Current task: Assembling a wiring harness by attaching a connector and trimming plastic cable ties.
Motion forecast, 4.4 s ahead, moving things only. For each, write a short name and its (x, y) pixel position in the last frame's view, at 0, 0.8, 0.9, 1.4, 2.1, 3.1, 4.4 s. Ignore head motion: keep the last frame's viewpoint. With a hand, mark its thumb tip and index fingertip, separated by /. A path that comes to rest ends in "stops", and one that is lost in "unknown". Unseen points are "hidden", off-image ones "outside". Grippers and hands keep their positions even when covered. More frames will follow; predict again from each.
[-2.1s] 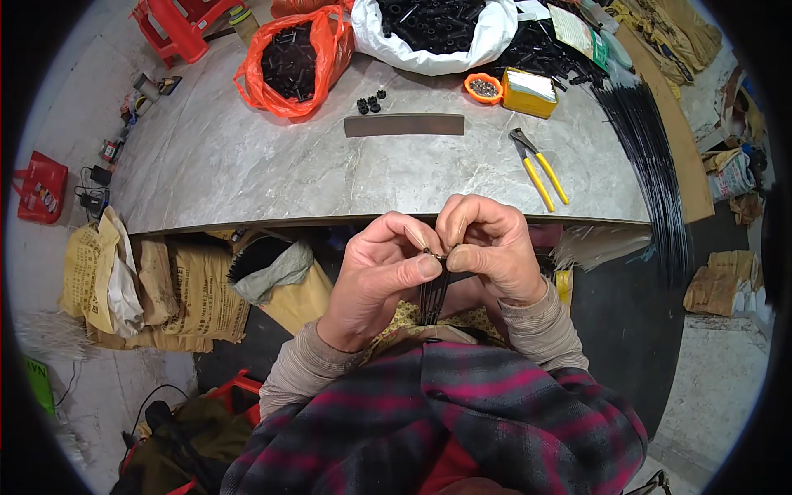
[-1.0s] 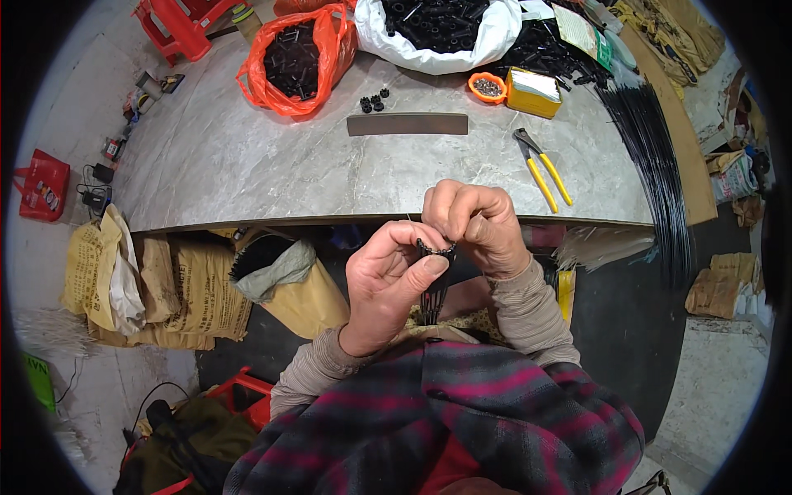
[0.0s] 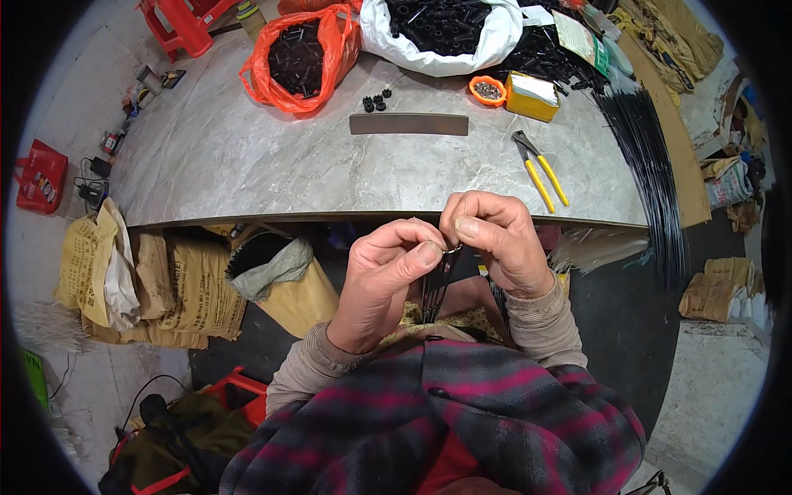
thin silver wire: (453, 250) (453, 242) (453, 243) (448, 245) (433, 253) (439, 257) (435, 264)
left hand: (427, 250)/(437, 243) (423, 249)/(430, 245) (423, 251)/(430, 246) (417, 258)/(427, 253) (412, 248)/(425, 244) (438, 269)/(421, 228) (432, 271)/(414, 215)
right hand: (464, 227)/(467, 242) (461, 251)/(455, 242) (460, 252)/(455, 243) (456, 259)/(459, 245) (450, 264)/(455, 235) (449, 269)/(452, 236) (446, 269)/(449, 256)

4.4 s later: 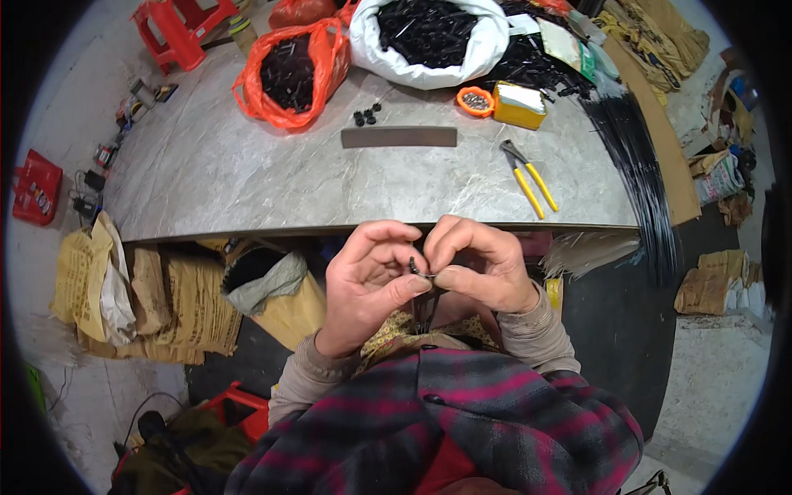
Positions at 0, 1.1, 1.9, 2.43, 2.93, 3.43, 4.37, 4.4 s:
bundle of thin black rods: (424, 307) (411, 245) (405, 241) (408, 258) (413, 268) stops
thin silver wire: (427, 276) (419, 202) (417, 205) (422, 212) (423, 222) (422, 212) (426, 217) (426, 217)
left hand: (424, 283)/(405, 229) (403, 221)/(393, 198) (400, 223)/(395, 199) (404, 230)/(396, 202) stops
right hand: (437, 280)/(440, 267) (456, 144)/(457, 142) (478, 100)/(479, 97) (478, 94)/(476, 97) (482, 89)/(483, 91) (487, 90)/(486, 86) (486, 135)/(487, 131) (485, 136)/(486, 131)

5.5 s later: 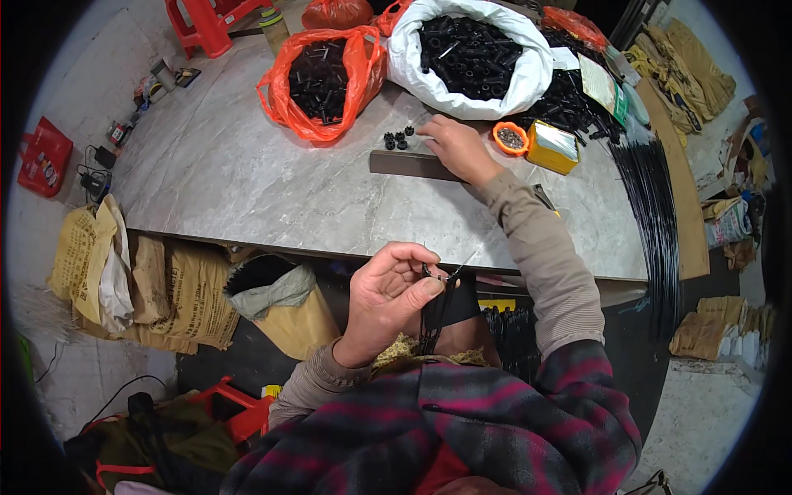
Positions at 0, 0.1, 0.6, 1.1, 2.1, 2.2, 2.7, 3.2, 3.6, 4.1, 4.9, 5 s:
bundle of thin black rods: (434, 317) (429, 314) (425, 319) (440, 331) (431, 332) stops
round black plastic connector: (410, 130) (408, 132) (443, 147) (465, 258) (444, 264) (441, 266) (440, 275) (438, 269) (443, 262) (436, 275) stops
thin silver wire: (455, 272) (452, 271) (449, 273) (474, 273) (460, 272) (459, 272) (459, 278) (458, 276) (461, 273) hidden hidden hidden
left hand: (435, 285)/(431, 257) (431, 283)/(428, 256) (431, 285)/(428, 257) (451, 289)/(436, 246) (444, 287)/(422, 245) (444, 287)/(421, 245) (443, 291)/(417, 246) (443, 292)/(416, 246) (443, 289)/(418, 245) (445, 287)/(418, 245) (441, 290)/(424, 251) (439, 289)/(427, 252)
right hand: (429, 143)/(423, 134) (418, 137)/(411, 127) (435, 133)/(431, 130) (467, 234)/(451, 239) (455, 238)/(434, 244) (453, 240)/(432, 245) (458, 257)/(436, 252) (458, 258)/(436, 247) (455, 247)/(446, 242) (446, 251)/(444, 254) (441, 260)/(445, 263) (441, 263)/(448, 265)

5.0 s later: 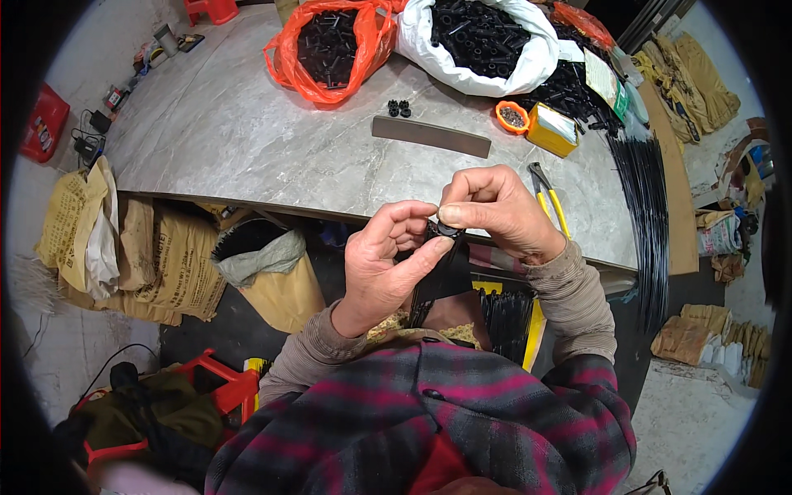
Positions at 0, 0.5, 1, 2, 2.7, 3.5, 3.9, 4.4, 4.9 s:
bundle of thin black rods: (426, 285) (422, 280) (424, 282) (431, 282) (431, 283) (432, 283) (436, 290) (441, 291) (422, 290)
round black plastic connector: (445, 224) (420, 222) (415, 228) (424, 238) (452, 239) (466, 237) (471, 249) (474, 253) (429, 231)
left hand: (440, 243)/(431, 205) (420, 239)/(421, 206) (415, 244)/(422, 222) (419, 254)/(419, 226) (434, 244)/(428, 229) (451, 243)/(439, 228) (456, 257)/(427, 236) (453, 262)/(440, 249) (422, 251)/(419, 221)
right hand: (446, 214)/(451, 218) (439, 244)/(431, 205) (422, 248)/(434, 215) (443, 254)/(423, 212) (453, 260)/(456, 225) (469, 267)/(464, 231) (473, 272)/(469, 240) (478, 278)/(477, 245) (428, 249)/(462, 192)

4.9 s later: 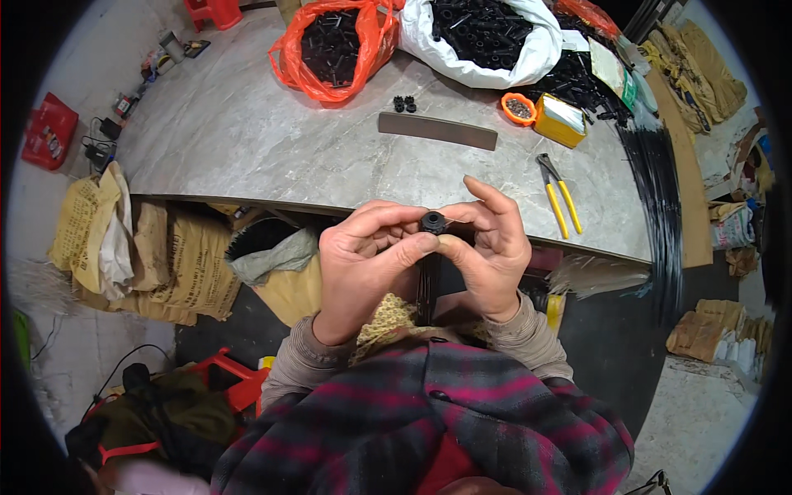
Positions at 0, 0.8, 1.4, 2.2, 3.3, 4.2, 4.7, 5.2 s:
bundle of thin black rods: (427, 282) (389, 290) (361, 278) (370, 294) (389, 297) (389, 290) (392, 279) (404, 283)
round black plastic connector: (433, 223) (356, 240) (342, 235) (335, 249) (364, 250) (358, 254) (359, 237) (378, 234)
thin silver wire: hidden (374, 238) (356, 240) (349, 258) (385, 248) (380, 262) (380, 241) (400, 237)
left hand: (426, 243)/(423, 213) (361, 255)/(350, 226) (349, 245)/(338, 223) (338, 256)/(337, 237) (370, 267)/(356, 238) (368, 268)/(361, 243) (363, 249)/(355, 218) (384, 247)/(370, 211)
right hand: (433, 241)/(465, 183) (373, 266)/(382, 239) (355, 264)/(360, 237) (363, 269)/(358, 253) (386, 269)/(386, 247) (397, 269)/(398, 251) (401, 261)/(400, 243) (397, 261)/(416, 222)

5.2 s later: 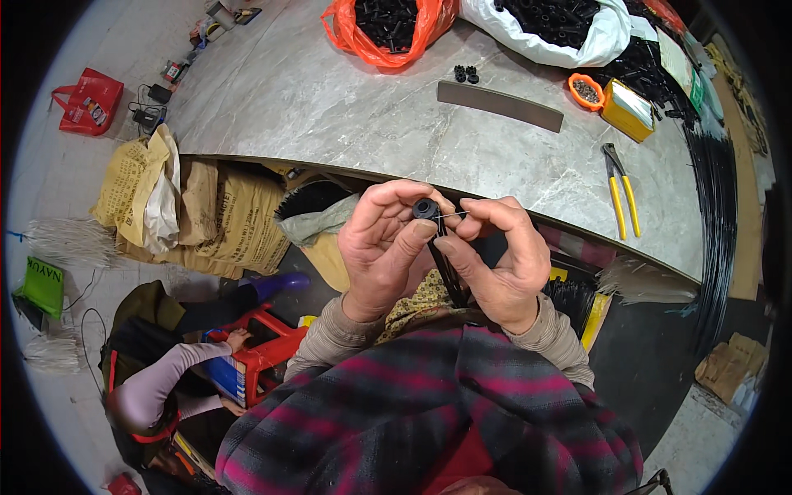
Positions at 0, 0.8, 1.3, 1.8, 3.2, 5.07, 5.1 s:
bundle of thin black rods: (447, 266) (439, 268) (427, 270) (410, 279) hidden hidden hidden
round black plastic connector: (426, 209) (422, 213) (397, 215) (382, 225) (352, 253) (522, 184) (512, 178)
thin silver wire: (449, 215) (445, 221) (416, 226) (394, 237) (358, 268) hidden hidden
left hand: (430, 224)/(419, 184) (426, 228)/(416, 187) (400, 225)/(405, 201) (380, 240)/(390, 212) (350, 265)/(356, 247) (535, 205)/(529, 165) (520, 195)/(518, 163)
right hand: (443, 241)/(467, 202) (447, 239)/(463, 213) (426, 236)/(428, 218) (412, 248)/(407, 236) (371, 272)/(369, 256) (625, 216)/(630, 204) (629, 212)/(636, 201)

